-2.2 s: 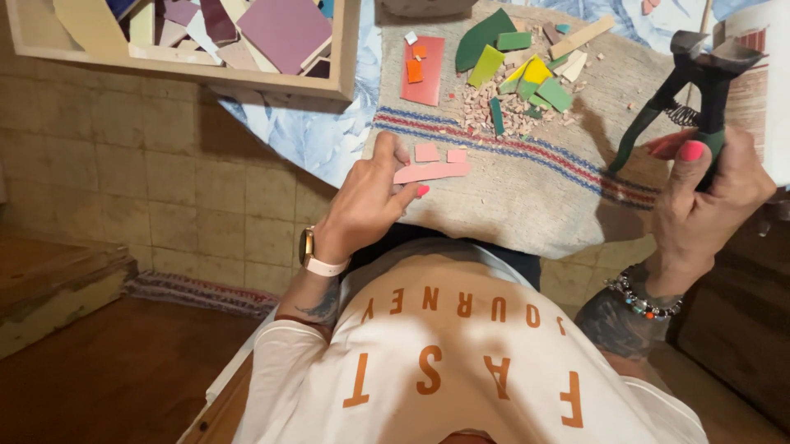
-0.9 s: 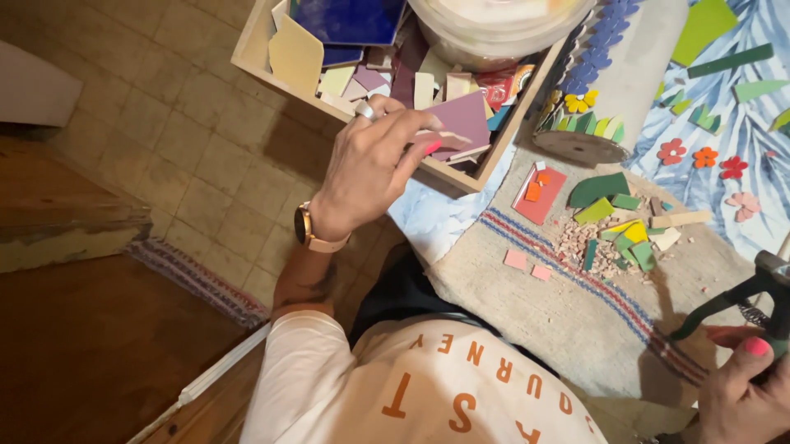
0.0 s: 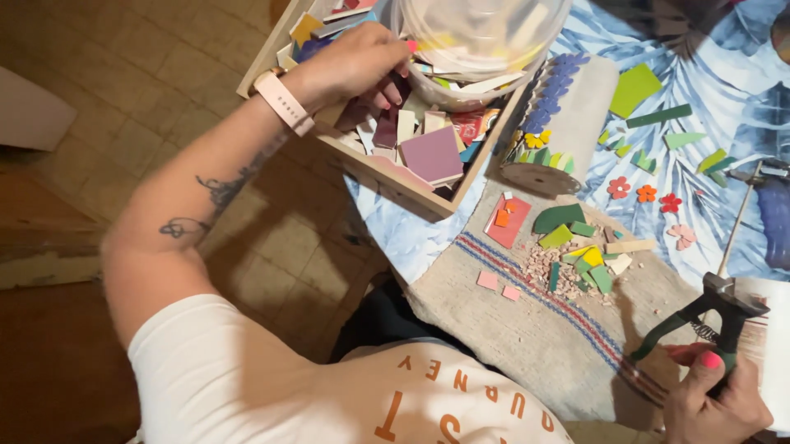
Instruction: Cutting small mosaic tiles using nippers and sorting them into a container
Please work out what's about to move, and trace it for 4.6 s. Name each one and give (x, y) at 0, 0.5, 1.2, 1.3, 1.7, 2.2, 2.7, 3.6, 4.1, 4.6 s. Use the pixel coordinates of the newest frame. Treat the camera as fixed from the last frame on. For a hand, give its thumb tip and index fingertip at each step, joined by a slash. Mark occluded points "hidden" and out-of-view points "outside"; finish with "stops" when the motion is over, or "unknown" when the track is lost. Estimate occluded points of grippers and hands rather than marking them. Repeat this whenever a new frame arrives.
green-handled tile nippers: (718, 311) (720, 310) (708, 304) (704, 305) (693, 302) (692, 306) (664, 312) (734, 298) outside outside
clear plastic tub of tile scraps: (473, 52) (471, 54) (469, 51) (470, 50) (464, 32) (546, 37) (741, 162) (628, 219) (587, 232) (552, 298)
round translucent plastic lid: (481, 22) (482, 22) (481, 23) (482, 21) (474, 11) (636, 71) outside (771, 255) (686, 268) (622, 357)
left hand: (405, 54)/(402, 79) (403, 47)/(393, 58) (398, 35)/(382, 39) (400, 36)/(381, 45) outside/(381, 18) outside/(447, 9) (663, 102)/(639, 113) (546, 188)/(517, 210) (499, 222)/(481, 232) (468, 287)/(440, 305)
right hand: (720, 350)/(683, 351) (719, 355)/(693, 351) (703, 351)/(684, 352) (703, 351)/(677, 350) (692, 350)/(672, 349) (695, 354)/(671, 352) (687, 358)/(682, 342) (754, 344)/(725, 358) outside outside

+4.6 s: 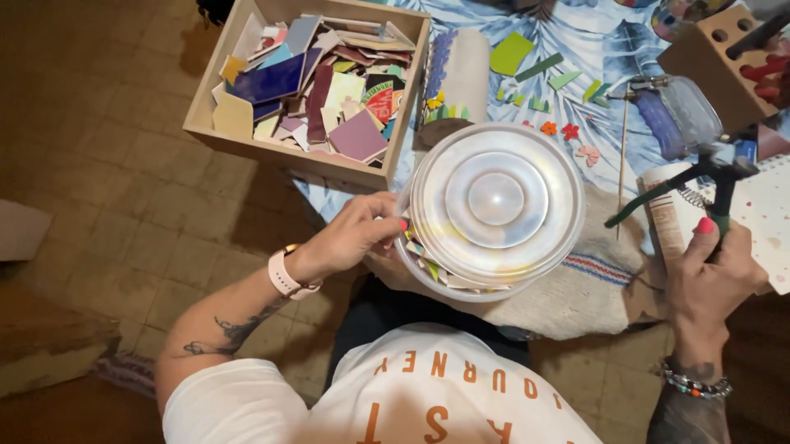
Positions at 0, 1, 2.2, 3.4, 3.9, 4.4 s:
green-handled tile nippers: (713, 179) (620, 216) (603, 218) stops
clear plastic tub of tile scraps: (486, 222) (496, 223) (485, 238) stops
round translucent plastic lid: (496, 200) (508, 202) (690, 241) (447, 316) (457, 311) (453, 303)
left hand: (408, 223)/(388, 245) (422, 231)/(408, 252) (397, 232)/(404, 232) (412, 320)/(426, 324) (408, 314)/(426, 323) (410, 308)/(423, 315)
right hand: (712, 221)/(711, 228) (641, 245)/(634, 267) (717, 281)/(706, 284) (477, 224)/(477, 212) (509, 199)/(499, 190) (494, 220)/(476, 211)

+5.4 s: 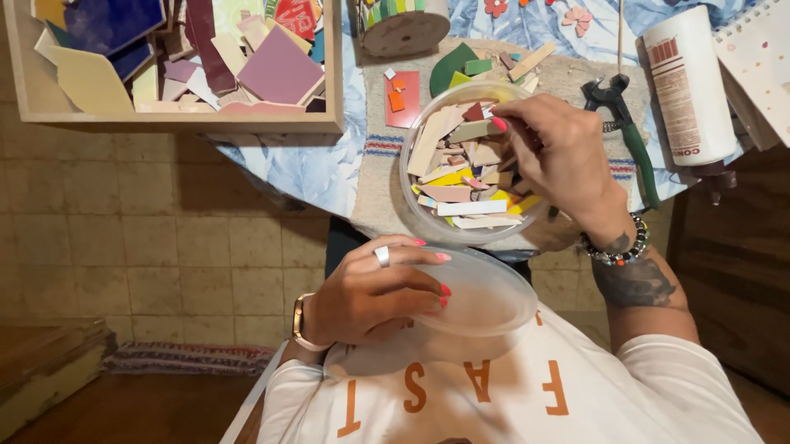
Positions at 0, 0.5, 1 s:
olive-beige tile strip: (474, 130) (498, 154) hidden
left hand: (425, 315)/(437, 307) (427, 279)/(437, 285) (430, 274)/(441, 275)
right hand: (503, 121)/(493, 115) (526, 137)/(522, 133) (481, 192)/(474, 190)

